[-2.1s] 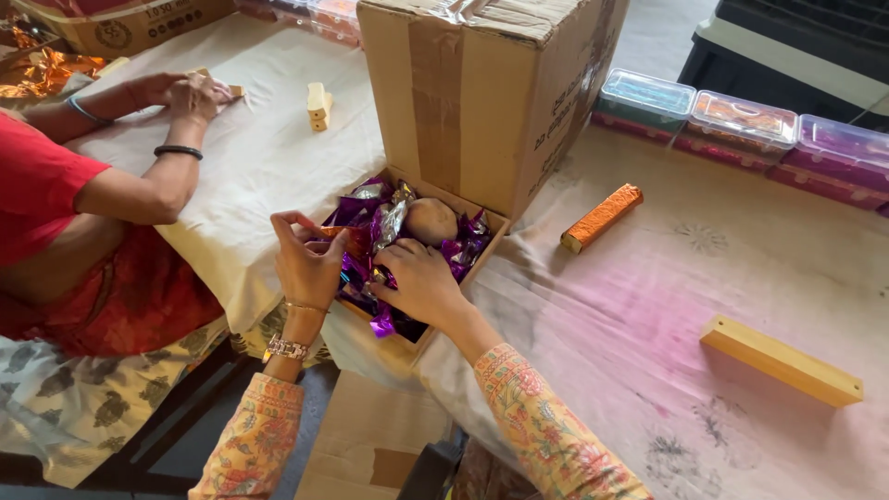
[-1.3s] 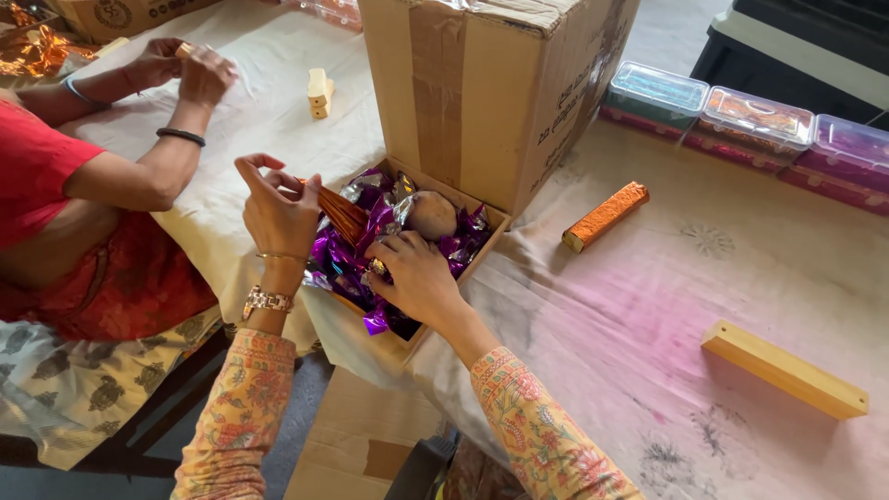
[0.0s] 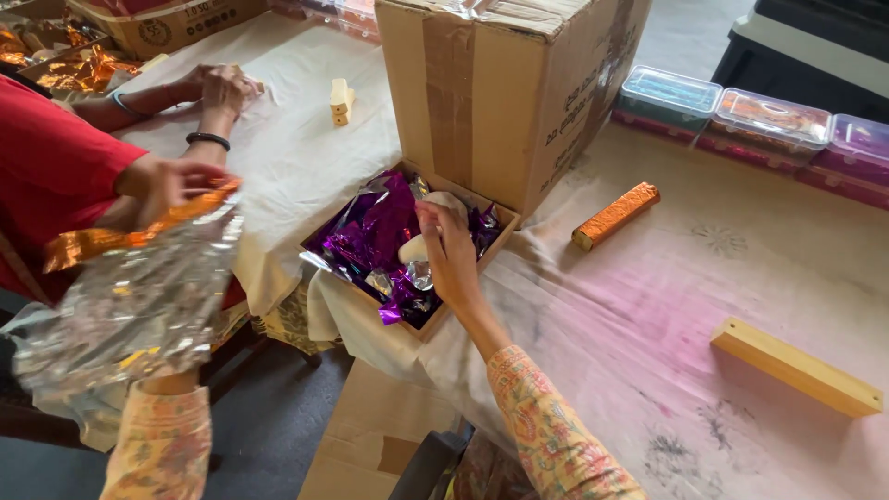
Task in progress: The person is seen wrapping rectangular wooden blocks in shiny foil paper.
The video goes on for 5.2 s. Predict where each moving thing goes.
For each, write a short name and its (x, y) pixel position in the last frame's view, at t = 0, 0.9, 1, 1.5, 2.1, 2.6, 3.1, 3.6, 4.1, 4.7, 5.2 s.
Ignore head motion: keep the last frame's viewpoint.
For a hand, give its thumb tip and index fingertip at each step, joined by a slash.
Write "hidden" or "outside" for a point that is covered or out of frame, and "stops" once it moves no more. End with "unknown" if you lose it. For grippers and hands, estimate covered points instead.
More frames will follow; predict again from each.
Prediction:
orange and silver foil sheet: (132, 299) (705, 300) (702, 308) (764, 337) (782, 323) (781, 286) (781, 272) (773, 254) (759, 258) (765, 277) (766, 294)
left hand: (332, 196)/(330, 182) (757, 243)/(765, 220) (751, 242)/(764, 222) (766, 226)/(770, 221) (751, 244)/(737, 216) (747, 263)/(736, 226) (699, 231)/(716, 235) (709, 270)/(736, 220) (716, 254)/(721, 205) (703, 265)/(772, 214) (716, 271)/(793, 221)
right hand: (428, 219)/(421, 206) (864, 277)/(798, 242) (837, 276)/(795, 244) (796, 281)/(818, 261) (838, 263)/(844, 244) (835, 273)/(869, 232) (855, 276)/(880, 236) (774, 290)/(826, 236) (781, 297)/(767, 249) (793, 268)/(822, 258) (767, 268)/(820, 203)

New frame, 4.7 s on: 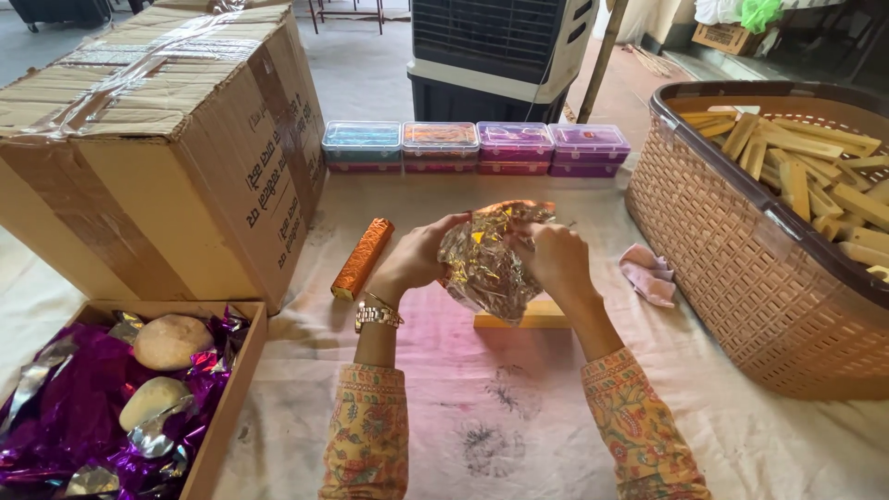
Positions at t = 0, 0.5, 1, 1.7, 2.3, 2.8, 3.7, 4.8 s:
orange and silver foil sheet: (492, 260) (494, 275) (475, 278) (495, 313) (499, 326) (496, 314) (480, 299) (508, 305)
left hand: (450, 271)/(470, 213) (459, 273)/(482, 214) (429, 243)/(431, 211) (468, 253)/(458, 239) (462, 247)/(455, 241) (458, 244)/(443, 233) (451, 229)/(426, 227) (501, 283)/(492, 290)
right hand: (503, 245)/(516, 228) (485, 256)/(487, 197) (491, 265)/(505, 262) (489, 254)/(498, 249) (482, 268)/(494, 259) (494, 255)/(486, 236) (487, 273)/(495, 217) (513, 269)/(512, 239)

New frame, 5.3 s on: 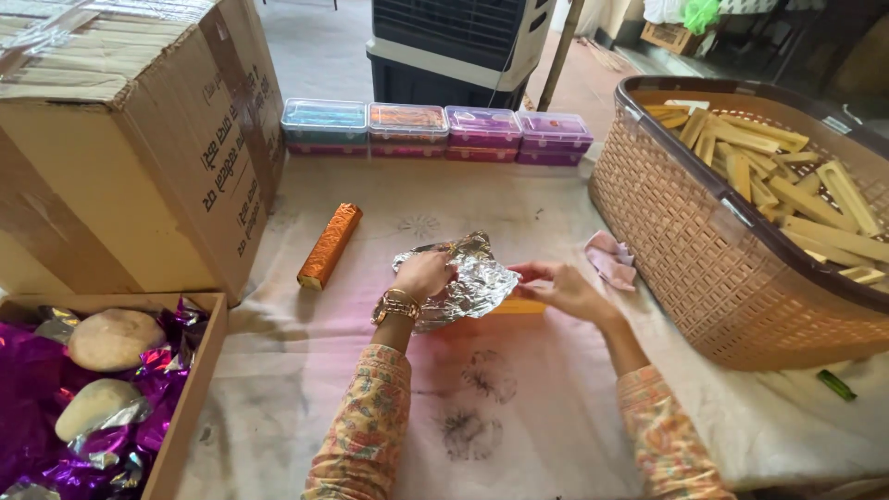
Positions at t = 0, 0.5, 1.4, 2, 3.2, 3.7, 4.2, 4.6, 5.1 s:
rectangular wooden block: (511, 303) (497, 301) (478, 297) (469, 314) stops
left hand: (457, 267)/(446, 271) (459, 272)/(442, 270) (458, 249)/(458, 248) (475, 258)/(471, 256) (460, 320)/(454, 305) (456, 321)/(455, 304) (455, 314)/(446, 299) (460, 322)/(451, 292) (469, 343)/(462, 298)
right hand: (517, 293)/(509, 270) (510, 313)/(519, 280) (492, 314)/(501, 281) (487, 326)/(487, 297) (483, 330)/(481, 297) (487, 326)/(486, 301) (490, 328)/(485, 300) (492, 328)/(485, 297) (487, 334)/(484, 295)

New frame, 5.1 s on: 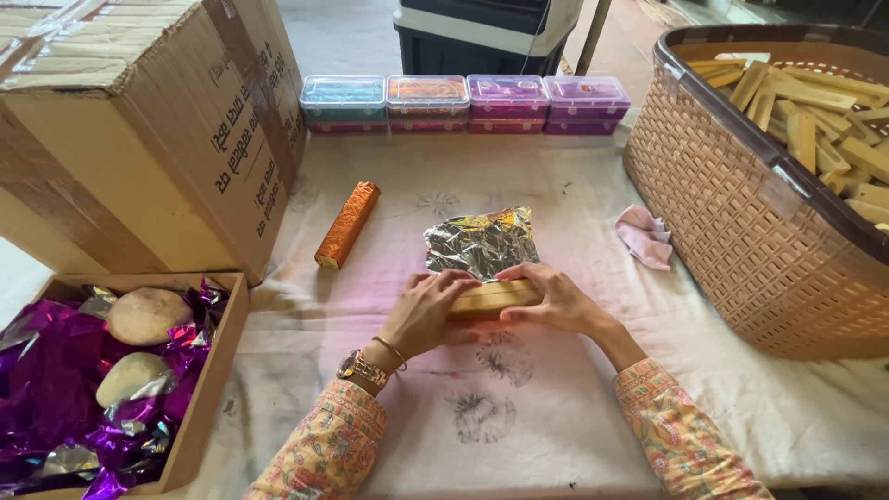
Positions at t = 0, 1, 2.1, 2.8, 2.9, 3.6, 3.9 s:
orange and silver foil sheet: (481, 249) (493, 265) (495, 287) (509, 286) (508, 289) (498, 282) (496, 285)
left hand: (484, 330)/(477, 283) (460, 301)/(470, 292) (461, 291)/(458, 289) (483, 311)/(478, 303) (484, 316)/(479, 309) (472, 307)/(468, 290) (474, 306)/(468, 289)
right hand: (503, 320)/(501, 278) (512, 308)/(511, 283) (514, 287)/(514, 282) (520, 290)/(514, 283) (521, 289)/(517, 281) (514, 281)/(521, 273) (513, 307)/(514, 280)

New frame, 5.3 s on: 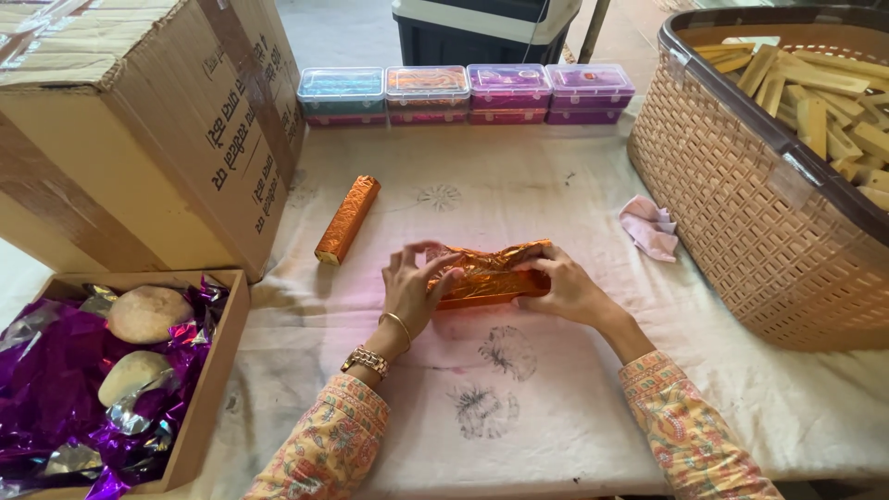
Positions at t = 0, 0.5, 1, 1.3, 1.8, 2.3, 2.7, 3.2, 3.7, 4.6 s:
left hand: (460, 277)/(454, 261) (451, 269)/(448, 267) (455, 281)/(454, 262) (452, 284)/(459, 259) (458, 284)/(465, 277) (463, 289)/(467, 282) (461, 289)/(464, 285) (460, 284)/(461, 279) (463, 291)/(469, 274) (458, 285)/(465, 274)
right hand: (519, 304)/(517, 269) (519, 303)/(517, 266) (524, 280)/(546, 223) (522, 284)/(520, 241) (519, 296)/(510, 270) (519, 289)/(511, 267) (516, 292)/(510, 267) (514, 293)/(508, 277) (520, 288)/(512, 275) (538, 279)/(530, 265)

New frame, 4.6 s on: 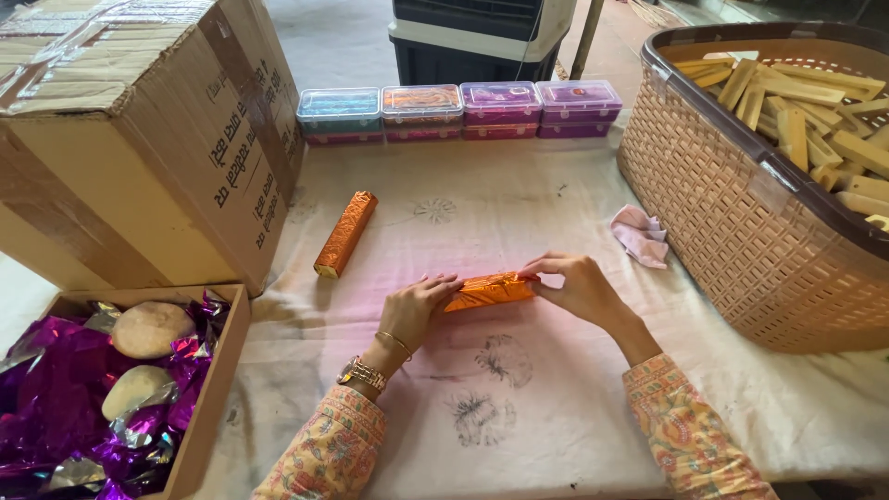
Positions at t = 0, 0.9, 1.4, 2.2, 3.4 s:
orange and silver foil sheet: (488, 290) (473, 294) (474, 293) (409, 233) (373, 231)
rectangular wooden block: (488, 290) (473, 294) (474, 293) (409, 233) (373, 231)
left hand: (453, 294)/(460, 283) (452, 295)/(461, 283) (466, 303)/(467, 275) (400, 265)/(381, 243) (381, 251)/(362, 240)
right hand: (531, 286)/(523, 272) (499, 310)/(494, 274) (501, 302)/(494, 274) (502, 296)/(497, 264) (526, 280)/(528, 254)

